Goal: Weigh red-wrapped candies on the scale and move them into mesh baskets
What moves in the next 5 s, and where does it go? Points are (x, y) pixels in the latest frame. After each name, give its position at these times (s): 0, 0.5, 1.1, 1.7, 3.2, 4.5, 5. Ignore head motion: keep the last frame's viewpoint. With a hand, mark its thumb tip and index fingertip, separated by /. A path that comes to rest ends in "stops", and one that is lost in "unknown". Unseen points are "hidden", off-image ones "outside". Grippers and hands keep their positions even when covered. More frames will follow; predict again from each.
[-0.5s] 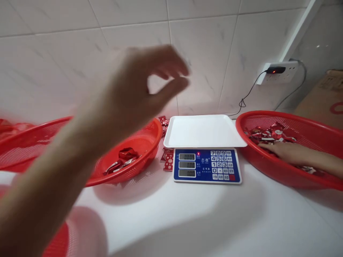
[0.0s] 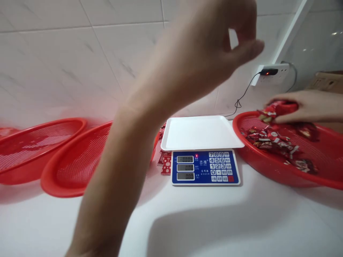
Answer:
handful of red and pink candy packets: hidden hidden hidden hidden (274, 139) (225, 98) (237, 89)

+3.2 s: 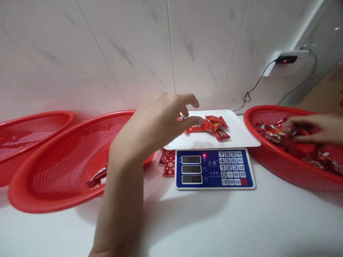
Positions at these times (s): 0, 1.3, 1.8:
handful of red and pink candy packets: (297, 136) (242, 85) (266, 70)
right hand: (277, 133)/(287, 127) (230, 88)/(242, 75) (256, 72)/(281, 53)

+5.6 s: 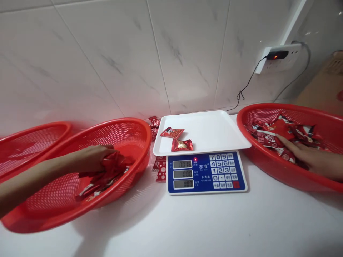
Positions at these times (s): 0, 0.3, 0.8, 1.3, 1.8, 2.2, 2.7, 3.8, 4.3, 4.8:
bunch of red-wrapped candies: (111, 163) (117, 143) (123, 145) (115, 141) (115, 141) (115, 141) (115, 141) hidden hidden hidden
pair of small red candy packets: (177, 139) (177, 139) (177, 139) (181, 140) (147, 110) (121, 140) hidden hidden hidden hidden
pile of red and maroon wrapped candies: hidden hidden hidden hidden hidden (275, 140) (314, 113) (201, 135) stops
red mesh basket: (80, 176) (80, 176) (80, 176) (80, 176) (80, 176) (72, 187) (54, 201) hidden hidden hidden
left hand: (106, 159)/(109, 160) (111, 145)/(119, 145) (117, 143)/(128, 130) (188, 147)/(187, 128) (155, 116)/(155, 109) (126, 136)/(122, 137) (116, 100)/(111, 95) (207, 97)/(207, 92) (203, 102)/(204, 100) (203, 100)/(204, 99)

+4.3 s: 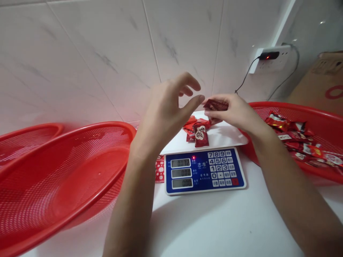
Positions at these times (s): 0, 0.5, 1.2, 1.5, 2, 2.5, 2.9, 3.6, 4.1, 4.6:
handful of dark red candy packets: hidden hidden hidden hidden hidden (284, 126) (294, 106) (214, 90) (200, 110) (208, 100)
left hand: (201, 96)/(201, 94) (201, 94)/(202, 93) (202, 96)/(202, 95) (199, 96)/(200, 95) (196, 115)/(199, 107) (197, 132)/(199, 125) (230, 137)/(229, 131) (201, 103)/(201, 91) (188, 116)/(186, 110) (193, 102)/(197, 97)
right hand: (202, 113)/(201, 108) (209, 91)/(208, 82) (197, 108)/(206, 111) (196, 109)/(204, 91) (283, 154)/(268, 138) (268, 133)/(277, 122) (270, 116)/(278, 104) (200, 97)/(207, 77) (192, 112)/(197, 102) (187, 107)/(197, 101)

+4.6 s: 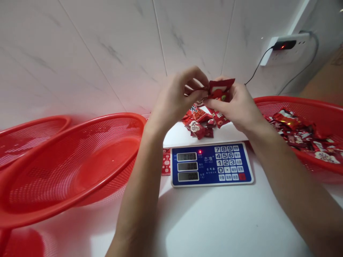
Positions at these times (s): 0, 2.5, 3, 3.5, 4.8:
pile of red and maroon wrapped candies: (202, 123) (202, 124) (204, 119) (197, 113) (87, 147)
left hand: (202, 93)/(207, 88) (195, 141)/(209, 98) (198, 129)/(208, 110) (200, 124)/(201, 106) unknown
right hand: (196, 98)/(206, 93) (205, 136)/(194, 108) (213, 129)/(198, 111) unknown

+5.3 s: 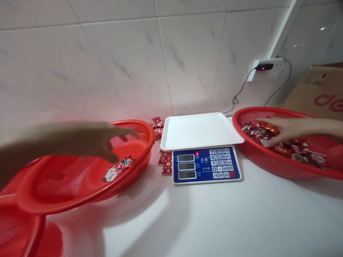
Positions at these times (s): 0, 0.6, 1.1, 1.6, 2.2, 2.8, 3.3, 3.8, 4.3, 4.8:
bunch of small red-wrapped candies: hidden (270, 141) (218, 111) (195, 132) stops
handful of red and gold candy packets: hidden hidden hidden hidden hidden hidden hidden (264, 116) (200, 113) (217, 105)
right hand: (259, 139)/(248, 125) (277, 150)/(260, 139) (219, 123)/(212, 112) (198, 116)/(196, 112) (195, 119)/(189, 113) (202, 106)/(194, 99) unknown

